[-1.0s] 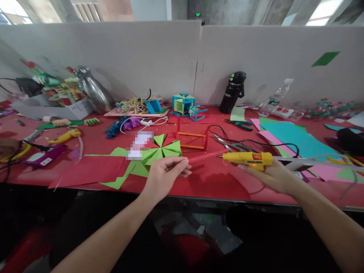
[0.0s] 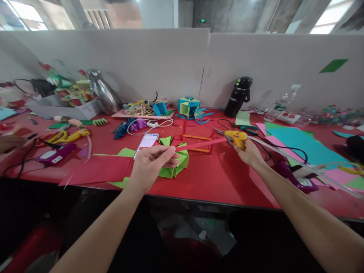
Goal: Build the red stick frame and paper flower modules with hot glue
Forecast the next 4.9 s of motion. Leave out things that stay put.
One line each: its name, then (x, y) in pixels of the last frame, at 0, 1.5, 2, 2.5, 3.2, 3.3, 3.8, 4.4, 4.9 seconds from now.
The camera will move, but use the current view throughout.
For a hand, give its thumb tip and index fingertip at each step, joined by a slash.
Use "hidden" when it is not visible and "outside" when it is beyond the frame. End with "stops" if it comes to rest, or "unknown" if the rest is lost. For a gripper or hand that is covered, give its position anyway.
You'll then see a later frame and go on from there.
rolled red paper stick: (200, 144) (203, 150) (218, 140) (223, 144) (241, 145) (244, 145) (242, 144) (222, 151) (215, 151)
green and red paper flower wheel: (172, 159) (172, 159) (173, 158) (178, 167) (200, 183) (200, 177) (202, 177) (201, 180) (201, 180)
left hand: (175, 150)/(176, 150) (176, 154)/(177, 153) (174, 156)/(172, 149) (177, 166)/(178, 163) (201, 179)/(201, 179) (201, 174)/(200, 172) (196, 174)/(201, 174) (192, 196)/(202, 180) (188, 198)/(203, 179)
right hand: (234, 146)/(235, 140) (233, 152)/(225, 146) (246, 140)/(244, 140) (252, 138)/(250, 138) (270, 129)/(264, 135) (277, 126)/(271, 134) (272, 128)/(267, 134) (245, 127)/(242, 134) (228, 133)/(226, 137)

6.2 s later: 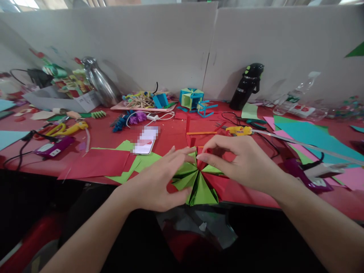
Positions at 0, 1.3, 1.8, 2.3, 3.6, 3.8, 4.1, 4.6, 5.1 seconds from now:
rolled red paper stick: (200, 161) (219, 164) (215, 163) (214, 163) (222, 164) (222, 164) (223, 163) (186, 163) (186, 164)
green and red paper flower wheel: (198, 176) (192, 165) (189, 162) (190, 162) (201, 167) (201, 167) (202, 168) (208, 169) (208, 170)
left hand: (188, 188)/(199, 161) (184, 180)/(188, 157) (184, 178)/(188, 161) (186, 178)/(192, 164) (183, 174)/(184, 154) (183, 176)/(183, 156) (182, 168)/(184, 159) (182, 168)/(188, 161) (182, 166)/(190, 164)
right hand: (201, 162)/(204, 162) (241, 174)/(235, 168) (235, 178)/(228, 171) (232, 175)/(224, 170) (228, 167)/(227, 165) (227, 167)/(226, 168) (228, 167)/(228, 167) (232, 166)/(231, 165) (231, 167)/(231, 165)

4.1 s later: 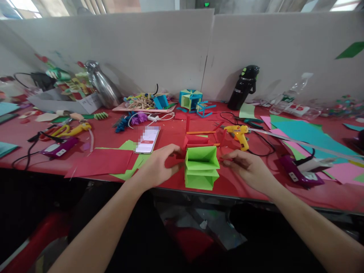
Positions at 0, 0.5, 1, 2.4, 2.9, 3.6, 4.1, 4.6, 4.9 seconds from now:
rolled red paper stick: (221, 159) (186, 160) (186, 161) (184, 161) (182, 161) (182, 158) (192, 164) (198, 158) (199, 160)
green and red paper flower wheel: (201, 164) (206, 165) (207, 166) (205, 167) (206, 168) (207, 168) (212, 169) (210, 156) (206, 155)
left hand: (182, 164)/(184, 156) (183, 164)/(188, 157) (183, 162)/(190, 160) (187, 168)/(187, 158) (186, 169)/(186, 160) (178, 165)/(185, 157) (184, 172)/(195, 166) (184, 158)/(182, 138) (186, 157)/(182, 139)
right hand: (225, 163)/(225, 163) (229, 162)/(228, 161) (228, 162)/(228, 161) (228, 167)/(226, 164) (227, 167)/(224, 165) (231, 163)/(225, 151) (210, 180)/(217, 143) (235, 165)/(232, 141) (233, 168)/(230, 142)

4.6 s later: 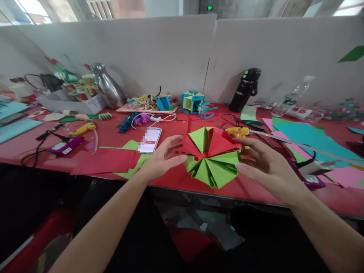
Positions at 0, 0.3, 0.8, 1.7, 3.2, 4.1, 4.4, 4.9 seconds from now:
yellow hot glue gun: (239, 132) (239, 132) (239, 132) (239, 132) (239, 132) (245, 138) (242, 141) (243, 141)
rolled red paper stick: (200, 158) (200, 160) (205, 172) (207, 173) (200, 155) (203, 162) (195, 145) hidden
green and red paper flower wheel: (210, 156) (207, 155) (206, 155) (205, 161) (201, 148) (203, 151) (200, 147) (182, 134)
left hand: (186, 157)/(184, 139) (188, 157)/(184, 139) (190, 162)/(184, 136) (193, 162)/(187, 145) (185, 148)/(180, 138) (186, 154)/(181, 137) (181, 145)/(179, 139) (161, 135)/(173, 133)
right hand: (235, 165)/(233, 142) (233, 168)/(231, 142) (227, 172)/(228, 139) (221, 164)/(222, 143) (238, 145)/(245, 145) (241, 147)/(241, 145) (238, 148)/(241, 149) (242, 152)/(247, 149)

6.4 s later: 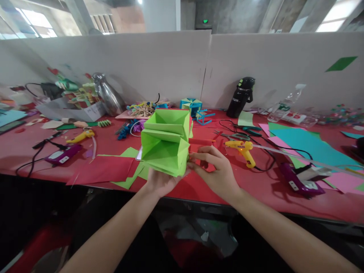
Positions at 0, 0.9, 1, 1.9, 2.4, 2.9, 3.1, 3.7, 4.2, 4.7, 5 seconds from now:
rolled red paper stick: (192, 157) hidden hidden hidden hidden (187, 120) (195, 120) (201, 124) (167, 107) hidden hidden
green and red paper flower wheel: (167, 142) (150, 133) (147, 132) (160, 108) (157, 102) (166, 116) (167, 118) (174, 122) (143, 108) (171, 110) (179, 118)
left hand: (169, 152)/(180, 146) (156, 144)/(165, 138) (152, 143)/(162, 137) (147, 109)/(153, 112) (143, 111)/(151, 110) (166, 129)/(175, 124) (172, 131)/(181, 128) (176, 132)/(186, 129) (144, 121)/(154, 116) (165, 113)/(156, 112) (178, 125)/(168, 115)
right hand: (193, 163)/(189, 156) (207, 163)/(206, 166) (215, 157)/(215, 163) (212, 182)/(215, 186) (213, 166)/(213, 168) (194, 142)/(194, 132) (194, 140)/(195, 131) (204, 131)/(206, 136) (214, 133)/(213, 146) (205, 178)/(212, 186) (218, 184)/(237, 185)

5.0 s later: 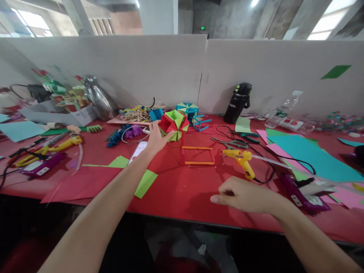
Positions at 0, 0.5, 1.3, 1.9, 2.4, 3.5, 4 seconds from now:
yellow hot glue gun: (240, 158) (240, 158) (244, 157) (243, 156) (243, 157) (243, 157) (260, 154)
left hand: (172, 133)/(162, 122) (171, 144)/(172, 141) (157, 138)/(156, 136) (167, 118)/(166, 117) (160, 109)/(161, 115) (171, 181)/(166, 179) (184, 169)/(177, 149)
right hand: (215, 203)/(236, 204) (245, 170)/(258, 176) (238, 163)/(242, 165) (237, 162)/(239, 162) (237, 163)/(238, 162) (237, 163)/(240, 163) (243, 159)/(244, 160)

